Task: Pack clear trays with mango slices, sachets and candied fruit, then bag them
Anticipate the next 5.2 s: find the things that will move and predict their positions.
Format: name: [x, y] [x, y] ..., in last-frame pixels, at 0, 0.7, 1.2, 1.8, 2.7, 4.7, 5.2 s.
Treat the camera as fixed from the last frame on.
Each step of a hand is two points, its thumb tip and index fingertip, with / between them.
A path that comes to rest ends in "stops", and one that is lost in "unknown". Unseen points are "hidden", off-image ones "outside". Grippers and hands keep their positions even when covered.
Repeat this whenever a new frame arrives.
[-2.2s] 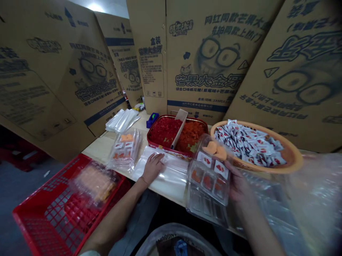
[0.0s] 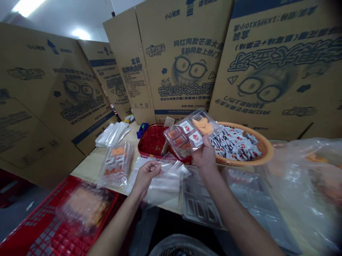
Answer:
clear compartment snack tray: [191, 134] [189, 135] [191, 137] [186, 136] [174, 164] hidden [114, 161]
clear plastic bag: [162, 176] [160, 183] [163, 188] [164, 190] [167, 190] hidden [113, 164]
left hand: [161, 166]/[160, 166] [160, 171]/[160, 172] [162, 179]/[157, 176] [164, 181]/[159, 179] [159, 173]/[160, 172] unknown
right hand: [204, 133]/[203, 128] [202, 134]/[201, 129] [203, 138]/[201, 132] [200, 138]/[199, 132] [183, 156]/[185, 154] [246, 167]/[246, 167] [247, 174]/[250, 172]

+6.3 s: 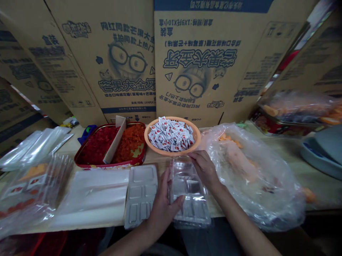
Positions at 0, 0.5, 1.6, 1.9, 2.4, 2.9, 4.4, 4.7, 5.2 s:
clear compartment snack tray: [188, 191] [187, 190] [191, 191] [192, 190] [194, 191] [190, 190] [139, 186] [133, 180] [129, 173]
orange mango slice: hidden hidden [238, 158] [236, 159] [192, 166] [181, 165] [140, 161] [126, 160] [125, 157]
orange mango slice: hidden hidden hidden hidden hidden [233, 160] hidden [136, 157] [133, 153]
white and red sachet: hidden hidden hidden hidden hidden hidden hidden [172, 142] [134, 163]
left hand: [182, 196]/[170, 169] [176, 175]/[171, 170] [181, 179]/[177, 171] [188, 183]/[183, 172] [192, 189]/[186, 166] [181, 188]/[176, 166] [139, 183]/[136, 162] [125, 182]/[123, 162] [126, 184]/[124, 158]
right hand: [192, 160]/[186, 156] [204, 160]/[204, 162] [242, 160]/[239, 160] [241, 157]/[241, 155] [200, 175]/[189, 173] [235, 156]/[230, 154] unknown

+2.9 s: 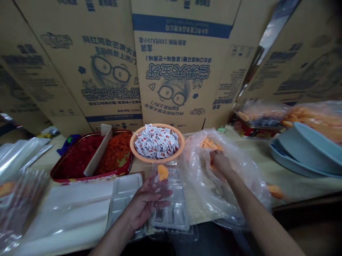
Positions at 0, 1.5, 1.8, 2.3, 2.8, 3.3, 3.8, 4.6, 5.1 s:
clear compartment snack tray: [169, 197] [121, 197] [116, 191] [113, 184] [108, 189] [83, 190] [59, 201] [39, 193] [46, 186]
orange mango slice: [162, 172] [122, 171] [108, 171] [107, 168] [97, 171] [69, 173] [40, 188] [9, 190] [19, 182]
orange mango slice: [213, 162] hidden [119, 167] [114, 163] [108, 166] [82, 167] [56, 179] [25, 179] [34, 174]
white and red sachet: hidden hidden [158, 148] [115, 174] [99, 186] [73, 190] [42, 206] [20, 200] [31, 190]
white and red sachet: hidden hidden hidden hidden [150, 149] [130, 150] [71, 189] [44, 182] [50, 175]
red candied fruit piece: hidden hidden hidden hidden hidden hidden hidden [85, 167] [53, 179]
left hand: [161, 196]/[158, 173] [119, 194]/[119, 172] [105, 195]/[105, 172] [105, 197]/[105, 169] [94, 198]/[94, 172] [68, 204]/[68, 176] [34, 221]/[38, 190] [20, 208]/[6, 193] [33, 198]/[23, 184]

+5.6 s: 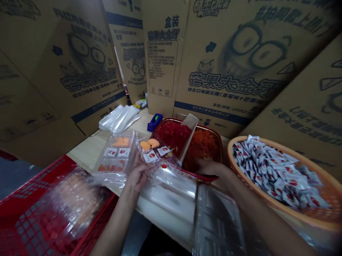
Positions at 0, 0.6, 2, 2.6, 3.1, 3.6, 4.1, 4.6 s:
clear compartment snack tray: [160, 159] [162, 160] [157, 162] [160, 166] [157, 164] [158, 172] [164, 192] [164, 203]
orange mango slice: [145, 146] [147, 144] [141, 146] [145, 149] [141, 149] [142, 155] [148, 170] [150, 179]
orange mango slice: [153, 143] [155, 142] [150, 143] [154, 146] [150, 146] [152, 152] [160, 168] [162, 177]
white and red sachet: [150, 156] [152, 155] [147, 158] [150, 161] [146, 161] [146, 169] [153, 187] [153, 197]
white and red sachet: [164, 151] [166, 150] [161, 152] [163, 156] [161, 155] [163, 162] [171, 181] [173, 193]
red candied fruit piece: [164, 166] [165, 166] [161, 169] [164, 173] [160, 172] [161, 183] [169, 206] [169, 220]
orange candied fruit piece: hidden [192, 154] [152, 176] [155, 180] [151, 179] [151, 189] [156, 214] [156, 227]
orange candied fruit piece: hidden hidden [197, 164] [173, 170] [170, 168] [172, 178] [181, 202] [183, 216]
orange candied fruit piece: hidden hidden hidden hidden hidden hidden [178, 193] [179, 209]
clear plastic tray lid: [218, 223] [218, 223] [218, 223] [218, 223] [218, 223] [218, 223] [218, 223] [209, 217]
left hand: [151, 165]/[143, 147] [153, 164]/[144, 145] [148, 168]/[139, 146] [152, 171]/[144, 149] [147, 171]/[138, 149] [147, 181]/[137, 154] [153, 202]/[146, 170] [153, 216]/[145, 178]
right hand: [197, 175]/[191, 167] [189, 156]/[191, 155] [195, 166]/[196, 166] [168, 160]/[162, 159] [194, 164]/[192, 165] unknown

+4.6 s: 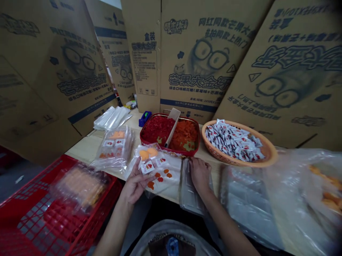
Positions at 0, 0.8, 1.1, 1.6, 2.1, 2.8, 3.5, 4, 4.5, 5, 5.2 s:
clear compartment snack tray: [155, 169] [156, 173] [156, 173] [168, 182] [165, 181] [202, 177] [212, 176] [194, 183] [206, 161] [205, 131] [203, 134]
orange mango slice: [144, 154] [144, 158] [144, 160] [156, 163] [153, 162] [199, 151] [212, 148] [189, 155] [210, 141] [217, 117] [213, 121]
orange mango slice: [152, 152] [152, 156] [153, 157] [158, 158] [162, 160] [208, 156] [220, 155] [198, 158] [218, 148] [224, 125] [220, 129]
white and red sachet: [147, 166] [148, 170] [148, 172] [160, 178] [155, 177] [195, 167] [206, 165] [186, 177] [201, 153] [200, 126] [196, 130]
white and red sachet: [161, 161] [162, 165] [162, 167] [166, 170] [170, 173] [212, 176] [224, 177] [206, 182] [217, 166] [211, 141] [209, 144]
red candied fruit piece: [160, 179] [160, 184] [160, 186] [171, 195] [167, 195] [200, 190] [209, 189] [195, 204] [198, 171] [191, 141] [189, 146]
orange candied fruit piece: [151, 185] [151, 190] [151, 192] [161, 200] [156, 199] [187, 186] [197, 185] [183, 206] [187, 167] [181, 137] [179, 143]
orange candied fruit piece: [169, 175] [169, 179] [170, 183] [181, 192] [177, 192] [213, 198] [221, 197] [206, 205] [209, 183] [197, 152] [197, 156]
orange candied fruit piece: [166, 171] [166, 175] [167, 178] [179, 187] [176, 188] [212, 194] [221, 193] [206, 201] hidden hidden hidden
clear plastic tray lid: [194, 186] [194, 187] [194, 187] [172, 181] [166, 180] [202, 177] [211, 176] [193, 182] [206, 161] [205, 131] [203, 133]
clear plastic bag: hidden hidden hidden hidden [143, 161] [157, 168] [168, 163] [178, 184] [170, 178] [175, 181] [173, 181]
left hand: [147, 176]/[140, 156] [148, 180]/[141, 160] [148, 182]/[141, 161] [152, 176]/[152, 163] [156, 181]/[150, 163] [161, 163]/[162, 161] [161, 157]/[161, 158] [179, 175]/[173, 170] [173, 169]/[170, 171] [181, 178]/[174, 172] [178, 176]/[172, 171]
right hand: [191, 162]/[190, 159] [193, 160]/[191, 158] [196, 159]/[193, 159] [155, 150]/[158, 155] [165, 154]/[166, 147] [211, 165]/[212, 158] [222, 164]/[222, 157] [203, 167]/[203, 163] [220, 155]/[221, 152] [223, 130]/[221, 125] [221, 134]/[221, 130]

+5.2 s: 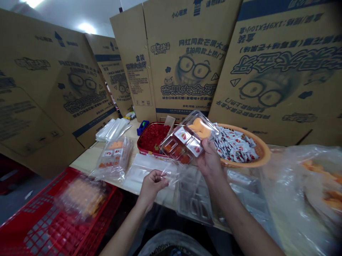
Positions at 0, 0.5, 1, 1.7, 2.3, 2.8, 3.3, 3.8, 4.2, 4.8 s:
clear compartment snack tray: [190, 138] [190, 146] [186, 145] [161, 174] [147, 198] [109, 173] [111, 154] [121, 154] stops
orange mango slice: [196, 126] [195, 133] [192, 134] [159, 152] [145, 183] [120, 151] [112, 144] [116, 144] [121, 144] [121, 144]
orange mango slice: [204, 132] [203, 138] [198, 140] [170, 154] [157, 183] [128, 151] [117, 143] [122, 143] stops
white and red sachet: [183, 135] [183, 143] [180, 142] [155, 171] [139, 201] [115, 170] [110, 152] [113, 152] [116, 152] [116, 152]
white and red sachet: [195, 147] [195, 154] [189, 154] [171, 175] [156, 203] [131, 170] [117, 152] [121, 151] [124, 151] [124, 151]
red candied fruit piece: [177, 151] [178, 159] [172, 171] [161, 190] [137, 190] [118, 191] [117, 180] [116, 169] [116, 163] [116, 163]
orange candied fruit piece: [168, 148] [170, 154] [162, 168] [149, 191] [125, 192] [106, 192] [108, 181] [109, 172] [110, 165] [110, 165]
orange candied fruit piece: [185, 159] [186, 165] [180, 176] [171, 192] [148, 191] [129, 190] [127, 178] [124, 168] [123, 161] [123, 161]
orange candied fruit piece: hidden hidden hidden [170, 190] [146, 188] [128, 187] hidden hidden hidden hidden
clear plastic tray lid: [190, 138] [190, 146] [186, 145] [161, 174] [147, 198] [109, 173] [111, 154] [121, 154] stops
clear plastic bag: [165, 185] [162, 187] [162, 186] [157, 193] [144, 201] [108, 178] [110, 159] [121, 158] stops
clear compartment snack tray: [248, 201] [248, 201] [248, 201] [248, 201] [248, 201] [248, 201] [248, 201] [248, 210] [251, 212] [253, 213]
left hand: [169, 180]/[164, 176] [159, 173]/[158, 174] [157, 173]/[159, 177] [151, 167]/[151, 165] [144, 177]/[144, 164] [112, 152]/[114, 151] [107, 140]/[107, 143] unknown
right hand: [204, 138]/[204, 133] [202, 145]/[203, 141] [196, 146]/[196, 142] [172, 160]/[174, 156] [154, 171]/[153, 175] [163, 153]/[168, 140] [233, 168]/[235, 168] [243, 176]/[238, 176] stops

